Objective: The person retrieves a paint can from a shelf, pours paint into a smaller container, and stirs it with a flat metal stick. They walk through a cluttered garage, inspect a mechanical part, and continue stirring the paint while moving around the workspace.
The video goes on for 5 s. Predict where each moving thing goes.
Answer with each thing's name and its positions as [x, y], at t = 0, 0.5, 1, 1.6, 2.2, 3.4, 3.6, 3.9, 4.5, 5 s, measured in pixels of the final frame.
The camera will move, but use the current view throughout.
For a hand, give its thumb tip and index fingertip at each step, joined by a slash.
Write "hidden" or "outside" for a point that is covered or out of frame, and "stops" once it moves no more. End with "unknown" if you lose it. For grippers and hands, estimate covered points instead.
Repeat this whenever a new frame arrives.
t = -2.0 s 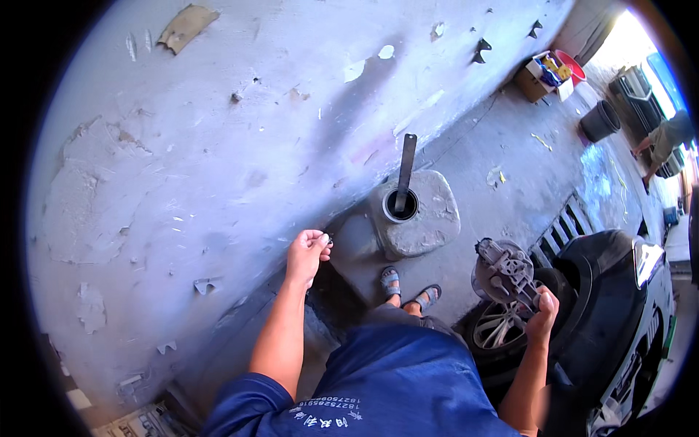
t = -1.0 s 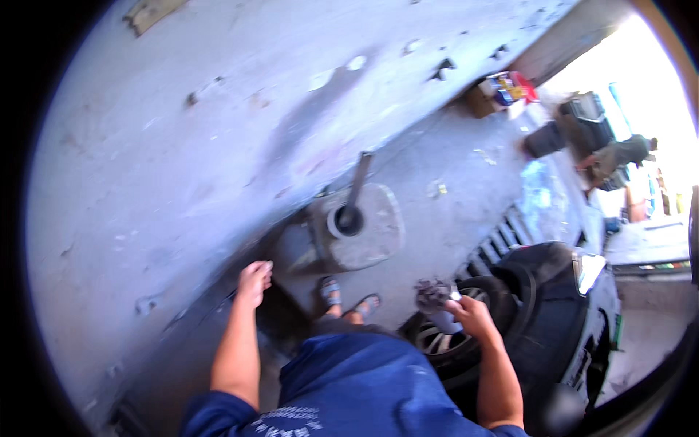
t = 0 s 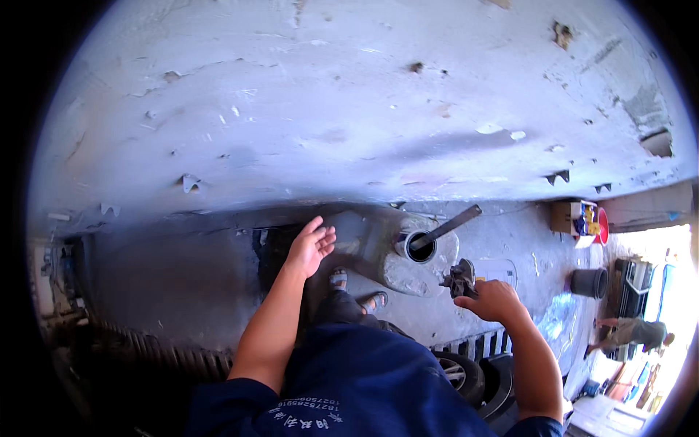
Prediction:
paint can with mixing lid and handle: [476, 277] [474, 263] [466, 250] stops
left hand: [323, 229]/[319, 218] [316, 162]/[288, 164] [302, 161]/[294, 153] [305, 157]/[297, 151] [298, 162]/[296, 154] [319, 184]/[325, 178] [321, 186]/[326, 185] [329, 197]/[333, 195] [339, 211]/[341, 215] [343, 224]/[346, 221]
right hand: [458, 302]/[482, 298] [449, 298]/[474, 292] [452, 296]/[467, 284] [472, 294]/[472, 291] [465, 292]/[473, 291] [462, 293]/[465, 291] stops

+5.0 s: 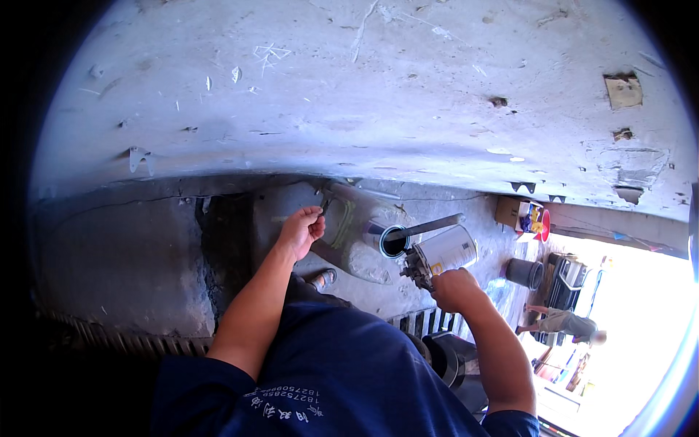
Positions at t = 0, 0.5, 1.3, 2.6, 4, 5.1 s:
paint can with mixing lid and handle: [441, 255] [440, 254] [425, 259] [443, 264] stops
small open metal paint can: [390, 240] [390, 240] [390, 240] [390, 240] [444, 282] [455, 317]
flat metal stirring stick: [426, 227] [426, 227] [426, 227] [426, 227] [495, 254] [506, 359]
left hand: [316, 213]/[319, 210] [318, 223]/[322, 220] [317, 233]/[319, 235] [360, 244]/[352, 224] [417, 302]/[463, 255] [428, 333]/[476, 295]
right hand: [441, 296]/[443, 294] [435, 290]/[440, 286] [427, 273]/[440, 279] [397, 298]/[395, 292] [489, 299]/[498, 284] [504, 360]/[511, 358]

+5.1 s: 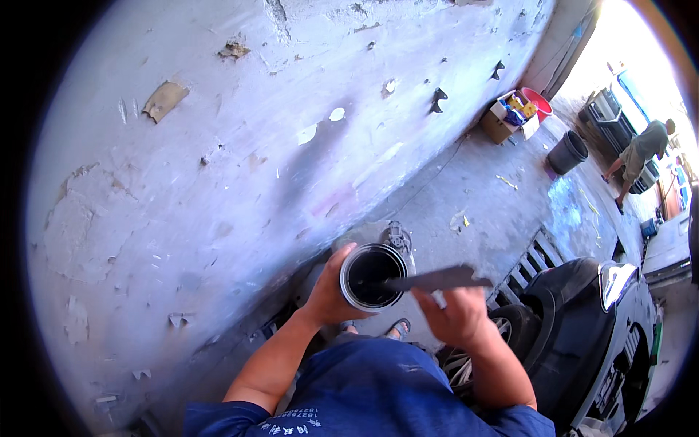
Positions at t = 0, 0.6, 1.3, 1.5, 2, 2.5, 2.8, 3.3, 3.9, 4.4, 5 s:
small open metal paint can: [372, 277] [366, 267] [355, 264] [357, 266] [352, 265] [352, 264] [351, 264] [356, 266] [359, 265] [365, 271] [373, 274]
flat metal stirring stick: [431, 281] [407, 272] [384, 278] [425, 259] [399, 280] [405, 267] [414, 260] [421, 256] [423, 273] [422, 276] [427, 292]
left hand: [374, 308]/[354, 246] [370, 297]/[344, 240] [363, 296]/[337, 237] [363, 299]/[333, 238] [359, 295]/[326, 238] [359, 293]/[318, 241] [361, 293]/[323, 243] [363, 295]/[326, 242] [366, 290]/[332, 240] [370, 298]/[338, 244] [376, 296]/[349, 246]
right hand: [413, 286]/[413, 277] [392, 274]/[393, 266] [377, 280]/[372, 269] [395, 270]/[394, 267] [382, 269]/[383, 264] [383, 265]/[386, 258] [391, 272]/[392, 263] [397, 263]/[399, 255] [406, 280]/[407, 274] [396, 279]/[395, 271] [409, 295]/[414, 288]

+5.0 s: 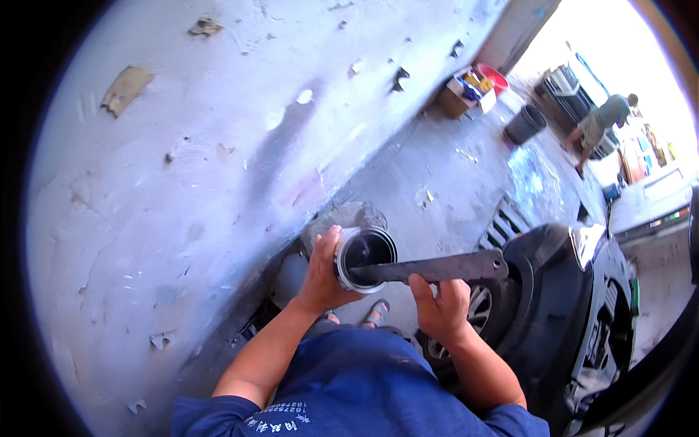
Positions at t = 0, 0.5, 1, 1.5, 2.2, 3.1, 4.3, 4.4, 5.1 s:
small open metal paint can: [365, 259] [389, 275] [451, 282] [503, 281] [540, 215] [571, 211] [550, 210] [550, 209] [550, 178]
flat metal stirring stick: [429, 269] [475, 264] [518, 297] [553, 306] [578, 261] [592, 256] [582, 205] [581, 206] [585, 164]
left hand: [368, 281]/[339, 233] [386, 299]/[375, 247] [443, 302]/[449, 257] [490, 300]/[506, 252] [531, 236]/[541, 189] [560, 225]/[574, 192] [528, 202]/[567, 204] [528, 201]/[567, 204] [535, 164]/[562, 184]
right hand: [413, 275]/[418, 266] [445, 277]/[450, 274] [503, 294]/[508, 290] [573, 316]/[571, 315] [611, 270]/[609, 270] [619, 264]/[616, 267] [576, 198]/[579, 201] [576, 197]/[576, 201] [580, 161]/[584, 163]

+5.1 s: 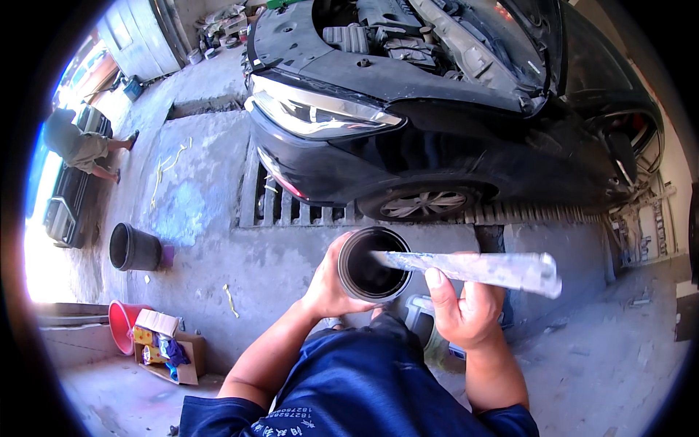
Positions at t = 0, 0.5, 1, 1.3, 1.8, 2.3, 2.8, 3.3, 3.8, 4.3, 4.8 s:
paint can with mixing lid and handle: [476, 345] [476, 345] [476, 345] [476, 345] [476, 345] [476, 345] [476, 345] [476, 345] [476, 345] [481, 339] [486, 334]
small open metal paint can: [375, 264] [347, 284] [357, 289] [366, 283] [376, 270] [382, 263] [404, 277] [414, 291] [418, 307] [412, 257] [418, 245]
flat metal stirring stick: [464, 268] [425, 297] [423, 295] [448, 295] [463, 284] [490, 267] [521, 284] [524, 297] [422, 211] [399, 174] [404, 154]
left hand: [378, 303]/[356, 231] [345, 327]/[346, 255] [352, 327]/[349, 257] [358, 314]/[346, 247] [382, 302]/[348, 237] [388, 300]/[356, 233] [407, 312]/[380, 246] [409, 328]/[397, 258] [405, 345]/[409, 269] [414, 297]/[397, 245] [424, 290]/[402, 235]
right hand: [435, 271]/[439, 262] [395, 295]/[399, 289] [397, 295]/[400, 285] [424, 297]/[426, 293] [439, 296]/[441, 292] [552, 274]/[547, 268] [582, 295]/[580, 285] [509, 307]/[518, 295] [518, 287]/[527, 276] [470, 328]/[464, 326] [475, 339]/[468, 330]

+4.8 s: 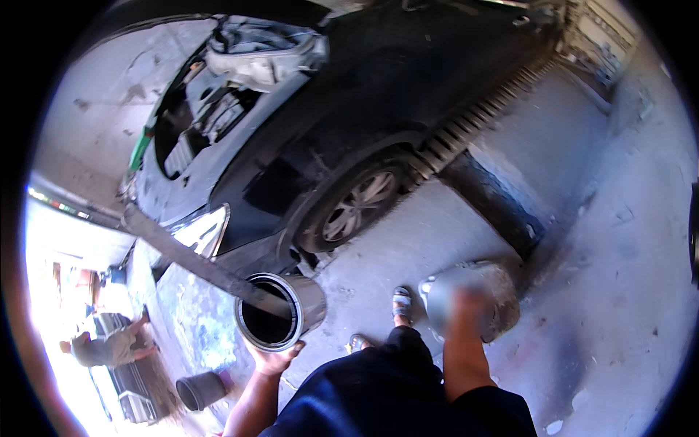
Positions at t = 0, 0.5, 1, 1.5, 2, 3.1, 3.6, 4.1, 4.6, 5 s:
paint can with mixing lid and handle: [475, 301] [480, 290] [342, 324] [171, 386] [174, 400] [191, 417] [190, 404] [224, 380] [443, 296] [494, 310]
small open metal paint can: [278, 310] [257, 329] [266, 331] [261, 341] [263, 351] [279, 359] [277, 351] [279, 342] [305, 304] [335, 241]
flat metal stirring stick: [203, 267] [202, 295] [222, 287] [216, 281] [207, 292] [231, 295] [230, 286] [235, 279] [256, 247] [287, 176]
left hand: [304, 345]/[266, 309] [288, 353]/[236, 320] [292, 350]/[240, 323] [292, 358]/[234, 337] [296, 364]/[235, 344] [313, 378]/[249, 350] [309, 370]/[248, 342] [307, 365]/[250, 332] [328, 335]/[279, 291] [359, 280]/[307, 223]
right hand: [488, 294]/[475, 290] [505, 285]/[493, 292] [359, 355]/[413, 295] [179, 418]/[155, 373] [173, 424]/[158, 401] outside/[198, 434] outside/[192, 414] [207, 413]/[246, 352] [510, 291]/[483, 296] [482, 331]/[482, 325]

